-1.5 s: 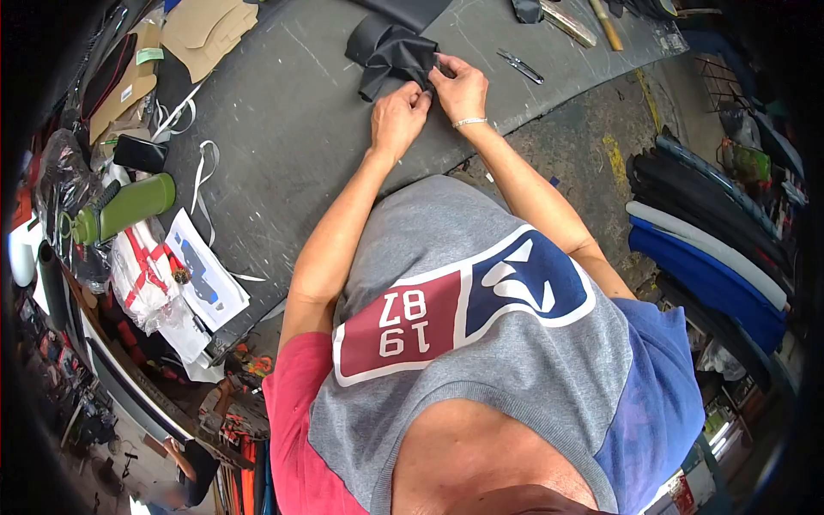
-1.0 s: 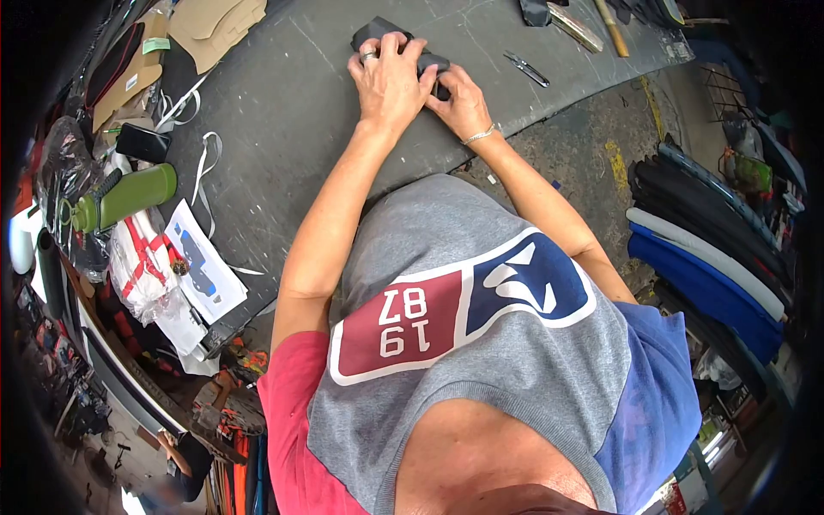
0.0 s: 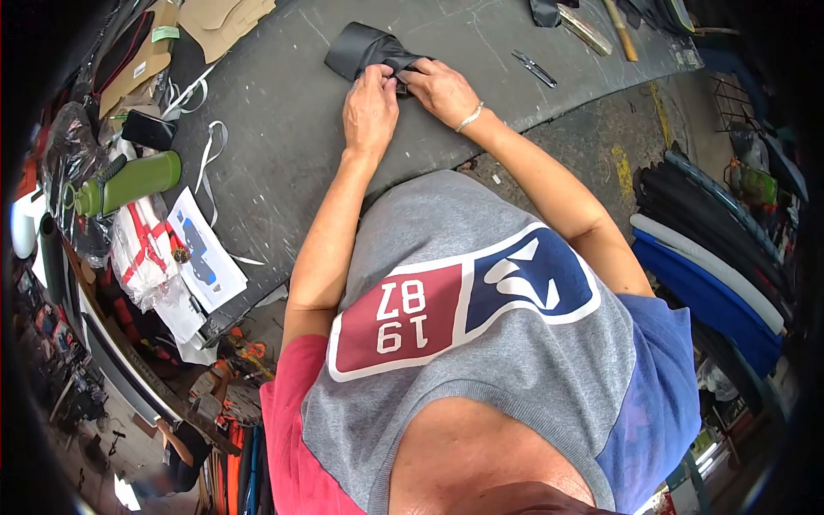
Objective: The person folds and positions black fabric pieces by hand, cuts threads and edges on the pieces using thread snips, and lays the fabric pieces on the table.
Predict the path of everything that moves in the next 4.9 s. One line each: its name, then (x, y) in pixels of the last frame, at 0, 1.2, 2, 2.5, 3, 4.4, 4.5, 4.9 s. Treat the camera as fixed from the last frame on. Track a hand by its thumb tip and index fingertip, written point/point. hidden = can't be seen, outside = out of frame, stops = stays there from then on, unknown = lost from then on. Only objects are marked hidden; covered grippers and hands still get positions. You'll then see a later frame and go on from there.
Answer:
black fabric piece: (371, 55) (404, 110) (414, 131) (409, 142) (419, 116) (419, 115) (420, 115) (414, 121)
left hand: (396, 81)/(387, 73) (386, 80)/(383, 76) (410, 90)/(396, 88) (411, 107)/(389, 93) (406, 94)/(392, 84) (393, 110)/(371, 95) (392, 108)/(373, 94) (386, 81)/(375, 76)
right hand: (411, 88)/(410, 81) (434, 114)/(439, 113) (417, 161)/(469, 144) (415, 175)/(463, 159) (432, 151)/(465, 141) (434, 87)/(454, 76) (431, 86)/(434, 74) (420, 82)/(424, 86)

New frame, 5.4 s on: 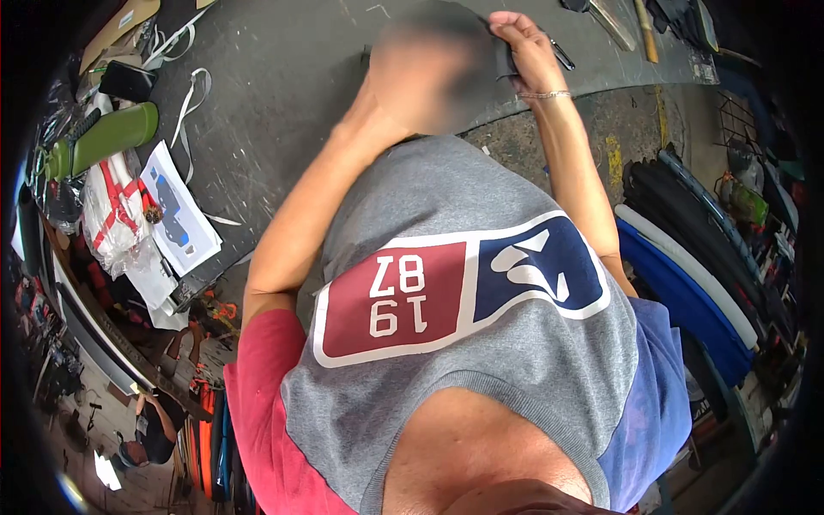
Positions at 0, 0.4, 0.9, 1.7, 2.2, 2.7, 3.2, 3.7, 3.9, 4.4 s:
black fabric piece: (457, 62) (436, 55) (422, 54) (437, 43) (443, 33) (453, 43) (480, 76) (485, 74) (485, 73) (489, 79)
left hand: (449, 103)/(469, 51) (409, 40)/(378, 30) (392, 34)/(361, 25) (415, 78)/(387, 63) (401, 35)/(384, 31) (403, 41)/(398, 43) (476, 58)/(480, 37) stops
right hand: (496, 25)/(490, 22) (459, 34)/(459, 32) (414, 54)/(415, 22) (408, 24)/outside (420, 43)/(419, 10) (461, 34)/(469, 9) (509, 110)/(497, 126) (510, 110)/(509, 125) (508, 110)/(509, 126) (541, 248)/(529, 241)

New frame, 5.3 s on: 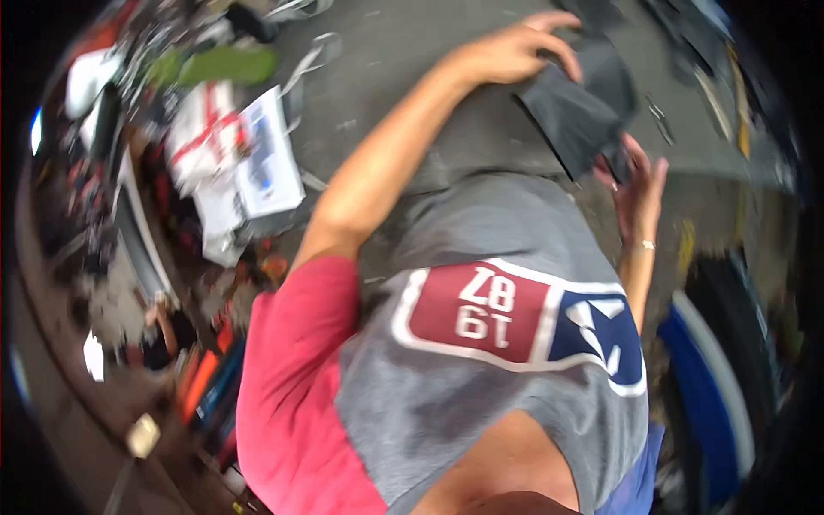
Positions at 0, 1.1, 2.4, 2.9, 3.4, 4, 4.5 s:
left hand: (548, 64)/(576, 73) (529, 68)/(527, 67) (534, 67)/(540, 72) (522, 39)/(524, 43) (549, 96)/(550, 69) (553, 98)/(552, 66) (543, 64)/(545, 66)
right hand: (664, 161)/(624, 140) (604, 133)/(608, 130) (630, 102)/(633, 101) (627, 82)/(631, 81) (561, 95)/(567, 69) (599, 86)/(642, 72) (638, 97)/(634, 105)

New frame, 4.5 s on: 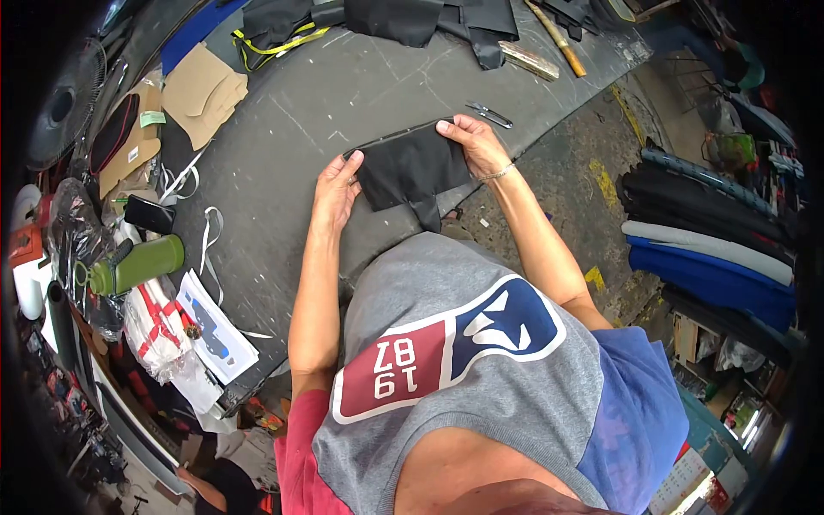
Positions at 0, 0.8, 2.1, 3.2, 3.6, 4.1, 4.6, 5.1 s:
black fabric piece: (412, 167) (423, 169) outside outside stops
black fabric piece: (393, 19) (393, 19) (393, 19) (393, 19) (393, 19) (393, 19) (364, 54) (383, 35)
black fabric piece: (488, 19) (488, 19) (488, 19) (478, 19) (463, 28) (447, 67) (478, 80) (473, 76)
left hand: (359, 153)/(363, 152) (368, 142)/(374, 142) (387, 152)/(375, 143) (384, 150)/(375, 141) (385, 149)/(374, 140) (390, 120)/(384, 114) (376, 93)/(351, 80) (395, 36)/(389, 30)
right hand: (441, 122)/(443, 130) (453, 127)/(448, 133) outside/(593, 5) outside outside (481, 63)/(478, 65) (541, 59)/(544, 57) (491, 131)/(501, 114)

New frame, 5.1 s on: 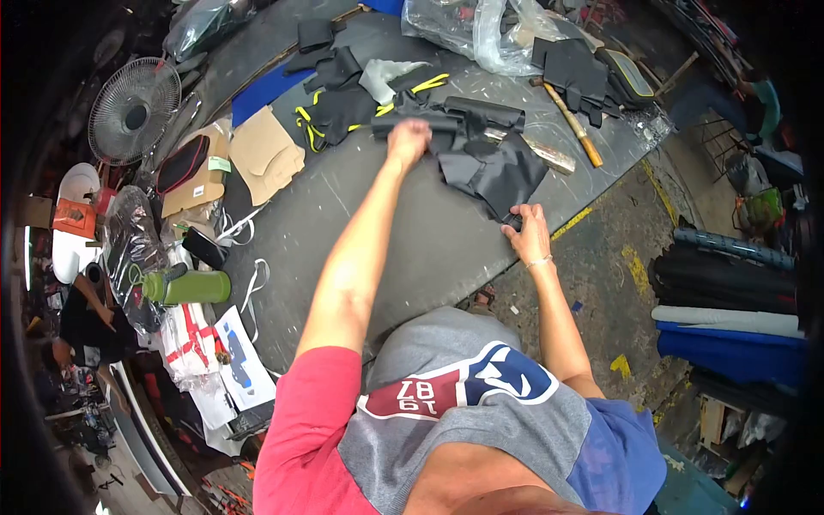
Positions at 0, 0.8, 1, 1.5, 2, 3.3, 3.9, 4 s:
thread snips: (512, 223) (519, 236) (464, 229) (380, 201) (389, 210) (416, 198) (417, 271) (418, 276)
black fabric piece: (422, 129) (368, 211) (372, 232) (362, 238) (356, 236) (370, 197) (382, 202) (380, 203)
left hand: (429, 133)/(425, 127) (347, 240)/(335, 232) (343, 257)/(337, 241) (322, 247)/(314, 244) (314, 232)/(310, 228) (327, 278)/(373, 237) (365, 235)/(362, 225) (365, 235)/(365, 232)
right hand: (505, 228)/(515, 211) (526, 246)/(522, 228) (470, 239)/(461, 226) (379, 204)/(384, 197) (392, 215)/(397, 207) (387, 209)/(393, 213) (409, 261)/(398, 272) (407, 262)/(397, 273)

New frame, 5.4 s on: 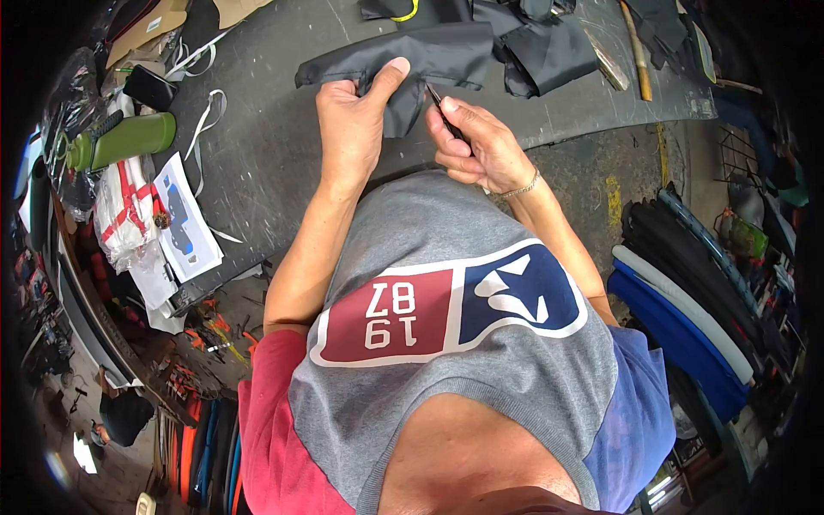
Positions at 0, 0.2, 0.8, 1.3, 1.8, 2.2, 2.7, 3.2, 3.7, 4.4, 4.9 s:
thread snips: (445, 116) (459, 127) hidden hidden (509, 91) (463, 134) (460, 128) (459, 126) (461, 127) (479, 69) (484, 70)
black fabric piece: (399, 62) (393, 57) (437, 63) (461, 65) (428, 60) (435, 67) (425, 66) (428, 70) (418, 69) (399, 69) (441, 106)
left hand: (402, 63)/(401, 59) (402, 73)/(398, 59) (402, 99)/(437, 79) (385, 68)/(405, 74) (423, 78)/(381, 39) (430, 78)/(378, 36) (439, 84)/(381, 33) (437, 84)/(380, 34) (431, 82)/(374, 36) (405, 106)/(372, 52) (398, 108)/(359, 78)
right hand: (451, 96)/(434, 129) (457, 111)/(437, 139) (447, 78)/(452, 74) (464, 72)/(474, 76) (524, 72)/(491, 80) (468, 112)/(440, 138) (465, 107)/(437, 135) (464, 106)/(443, 136) (460, 111)/(442, 132) (468, 83)/(454, 71) (438, 99)/(476, 111)

